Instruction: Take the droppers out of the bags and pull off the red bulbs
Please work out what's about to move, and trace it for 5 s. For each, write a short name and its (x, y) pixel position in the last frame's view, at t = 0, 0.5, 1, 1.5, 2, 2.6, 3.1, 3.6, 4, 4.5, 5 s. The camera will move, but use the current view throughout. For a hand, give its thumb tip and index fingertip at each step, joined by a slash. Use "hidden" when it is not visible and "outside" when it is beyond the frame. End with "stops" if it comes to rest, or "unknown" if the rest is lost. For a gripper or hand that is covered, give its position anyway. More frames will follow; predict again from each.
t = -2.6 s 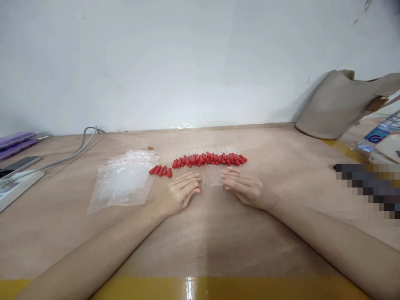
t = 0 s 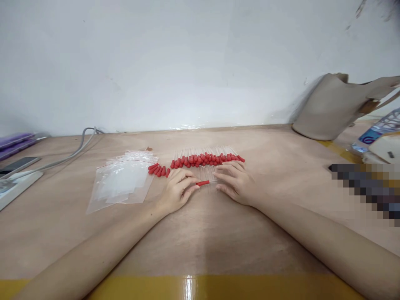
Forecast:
red rubber bulb: (202, 182) (203, 189) (203, 190) (204, 193) (194, 188) (151, 166) hidden hidden hidden hidden hidden
clear glass dropper tube: (216, 181) (213, 188) (213, 189) (212, 192) (218, 184) (223, 172) hidden hidden hidden hidden hidden
red rubber bulb: (173, 165) (173, 165) (173, 165) (173, 165) (173, 165) (173, 165) (173, 165) (173, 164) (169, 157) (202, 181) (204, 185)
clear glass dropper tube: hidden hidden hidden hidden hidden hidden hidden (174, 154) (172, 146) (213, 176) (216, 184)
left hand: (197, 185)/(200, 182) (208, 193)/(212, 184) (207, 191)/(212, 185) (207, 194)/(211, 190) (195, 188)/(198, 187) (160, 163)/(157, 161) (165, 161)/(162, 162) (174, 164)/(169, 169) (168, 159)/(166, 163) (197, 186)/(197, 185) (202, 191)/(205, 181)
right hand: (219, 187)/(215, 175) (215, 192)/(212, 190) (214, 193)/(208, 185) (217, 195)/(210, 189) (227, 189)/(218, 184) (229, 175)/(224, 175) (217, 180)/(217, 177) (214, 185)/(216, 179) (215, 184)/(215, 172) (219, 190)/(214, 172) (219, 188)/(214, 184)

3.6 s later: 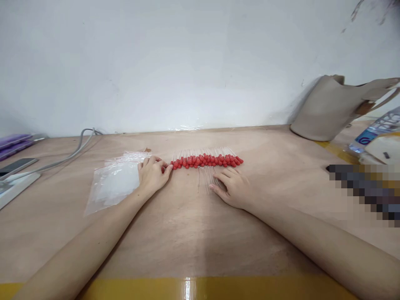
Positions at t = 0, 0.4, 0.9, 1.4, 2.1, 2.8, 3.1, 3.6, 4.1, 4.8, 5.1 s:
red rubber bulb: (171, 165) (168, 158) (200, 183) (202, 186) (203, 191) (203, 194) (203, 195) (197, 193) (153, 160) hidden hidden
clear glass dropper tube: (173, 155) (171, 147) (212, 177) (214, 186) (213, 189) (212, 193) (211, 194) (212, 192) (225, 170) (221, 174) hidden
left hand: (172, 165)/(168, 170) (167, 160)/(165, 164) (195, 187)/(195, 186) (201, 192)/(203, 182) (207, 193)/(212, 183) (205, 195)/(209, 191) (204, 196)/(208, 193) (198, 195)/(201, 193) (157, 160)/(150, 156) (166, 162)/(161, 164) (177, 166)/(172, 165)
right hand: (212, 186)/(214, 180) (214, 185)/(214, 173) (217, 191)/(212, 173) (217, 189)/(213, 185) (214, 193)/(208, 187) (215, 196)/(210, 189) (218, 196)/(212, 190) (225, 193)/(215, 189) (231, 173)/(225, 169) (225, 177)/(220, 176) (223, 179)/(219, 177)

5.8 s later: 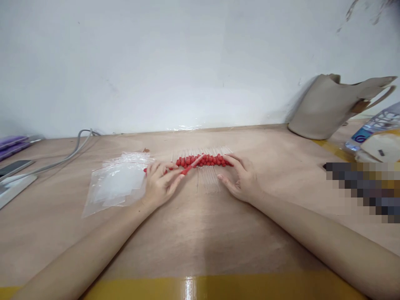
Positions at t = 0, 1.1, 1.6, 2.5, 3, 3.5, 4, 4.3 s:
red rubber bulb: (186, 170) (203, 190) (203, 189) (202, 196) (199, 194) (148, 155) (150, 165) (153, 168)
clear glass dropper tube: (198, 161) (212, 190) (212, 188) (211, 196) (211, 194) (221, 170) stops
left hand: (181, 175)/(182, 172) (206, 194)/(209, 187) (204, 191)/(209, 187) (203, 199)/(205, 199) (197, 195)/(201, 195) (151, 159)/(153, 154) (156, 166)/(152, 166) (160, 172)/(155, 169)
right hand: (221, 176)/(222, 158) (213, 193)/(211, 188) (212, 191)/(206, 185) (217, 199)/(210, 194) (225, 194)/(214, 191) (229, 175)/(223, 169) (228, 174)/(225, 176) (227, 174)/(225, 177)

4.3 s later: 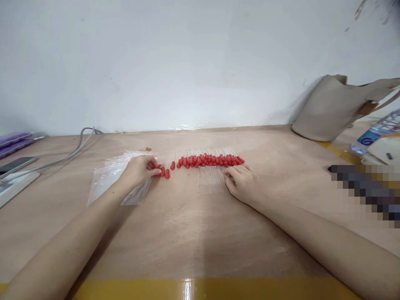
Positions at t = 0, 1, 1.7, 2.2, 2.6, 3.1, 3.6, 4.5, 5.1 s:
red rubber bulb: (173, 166) (173, 165) (191, 168) (205, 188) (206, 190) (207, 191) (206, 194) (182, 174) (156, 166)
clear glass dropper tube: (174, 156) (175, 155) (202, 159) (217, 186) (216, 189) (216, 190) (214, 194) (222, 173) (224, 172)
left hand: (162, 171)/(156, 168) (176, 166)/(169, 167) (187, 172)/(185, 171) (200, 192)/(201, 188) (208, 194)/(211, 188) (209, 194)/(214, 187) (209, 195)/(212, 192) (180, 177)/(183, 175) (161, 168)/(157, 165)
right hand: (229, 175)/(227, 177) (217, 184)/(218, 177) (225, 178)/(227, 158) (221, 189)/(216, 182) (217, 192)/(214, 188) (216, 193)/(211, 190) (217, 198)/(213, 194) (231, 178)/(225, 173) (232, 176)/(229, 177)

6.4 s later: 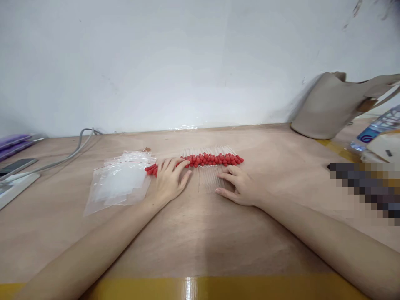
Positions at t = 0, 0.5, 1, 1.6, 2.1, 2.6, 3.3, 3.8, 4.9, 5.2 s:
red rubber bulb: hidden (196, 159) (194, 153) (192, 185) (198, 182) (202, 186) (203, 189) (205, 194) (154, 146) (146, 155)
clear glass dropper tube: hidden hidden (201, 144) (208, 190) (214, 182) (213, 186) (212, 188) (214, 193) (227, 169) (226, 170)
left hand: (190, 172)/(191, 163) (200, 163)/(201, 159) (193, 158)/(193, 156) (183, 188)/(186, 190) (195, 190)/(201, 177) (205, 189)/(208, 184) (207, 190)/(209, 188) (207, 193)/(211, 192) (157, 151)/(159, 147) (148, 158)/(143, 155)
right hand: (219, 192)/(217, 179) (220, 188)/(217, 178) (220, 187)/(217, 174) (221, 193)/(214, 175) (220, 186)/(217, 182) (217, 191)/(213, 182) (216, 192)/(209, 187) (219, 196)/(213, 193) (234, 173)/(229, 169) (231, 174)/(228, 174)

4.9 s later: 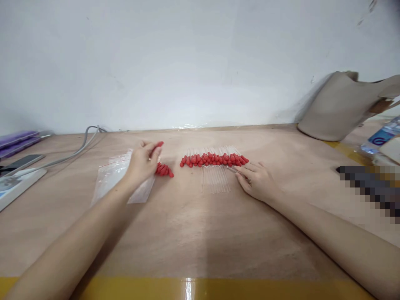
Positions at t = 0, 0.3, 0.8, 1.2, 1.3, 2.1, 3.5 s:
red rubber bulb: (159, 144) (150, 153) (150, 165) stops
glass dropper with red bulb: hidden hidden hidden hidden hidden (185, 148) (213, 187)
left hand: (162, 149)/(164, 146) (152, 156)/(148, 153) (153, 157)/(149, 163) (159, 154)/(156, 155) (172, 159)/(169, 159) (179, 156)/(179, 159) (211, 192)/(215, 184)
right hand: (239, 173)/(233, 169) (236, 174)/(233, 174) (228, 182)/(228, 176) (227, 182)/(227, 174) (230, 177)/(226, 172) (234, 172)/(231, 162) (220, 191)/(214, 185)

